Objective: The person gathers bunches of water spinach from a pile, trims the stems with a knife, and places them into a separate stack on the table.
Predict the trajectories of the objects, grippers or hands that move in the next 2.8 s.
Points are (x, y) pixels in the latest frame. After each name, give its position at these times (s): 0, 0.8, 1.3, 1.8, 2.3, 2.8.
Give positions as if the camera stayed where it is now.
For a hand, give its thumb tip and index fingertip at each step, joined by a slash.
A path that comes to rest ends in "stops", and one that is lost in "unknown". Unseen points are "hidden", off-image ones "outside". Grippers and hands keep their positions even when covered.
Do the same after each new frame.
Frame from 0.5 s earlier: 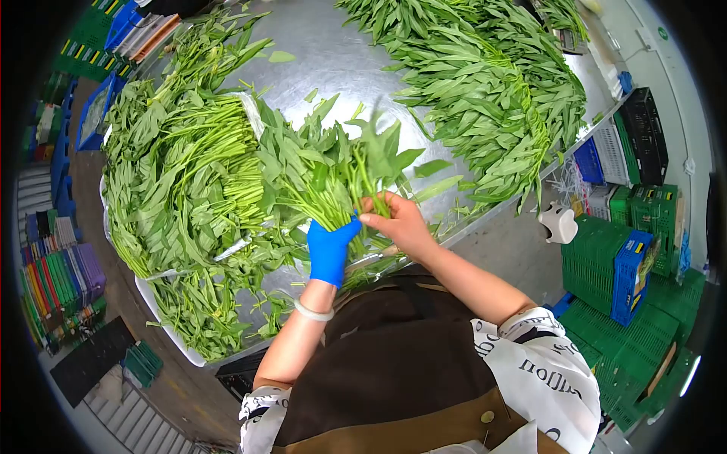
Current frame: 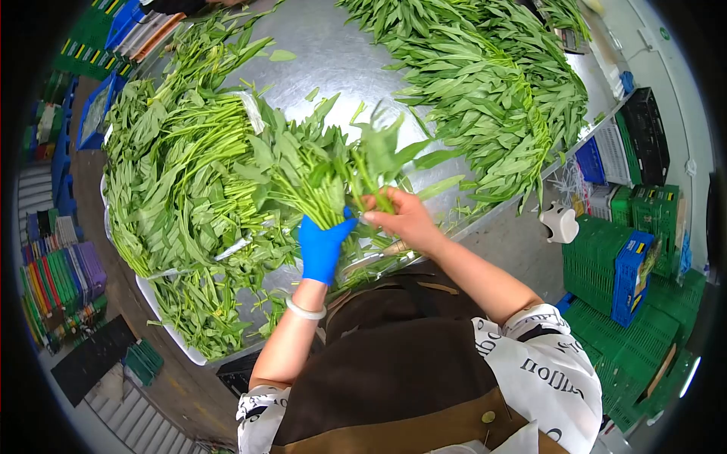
large bunch of water spinach: (304, 179) (322, 178) (289, 180) (321, 181) (308, 174) (327, 182)
small handful of water spinach stems: (378, 165) (369, 170) (367, 162) (356, 150) hidden hidden
short water spinach sprig: hidden hidden hidden hidden (402, 140) (374, 177)
left hand: (352, 220)/(341, 204) (358, 210)/(348, 197) (310, 197)/(304, 186) (358, 209)/(347, 193) (340, 211)/(329, 195) (359, 224)/(348, 205)
right hand: (367, 216)/(369, 208) (365, 220)/(368, 209) (384, 212)/(389, 211) (377, 218)/(380, 206) (402, 184)/(391, 168) (364, 201)/(355, 203)

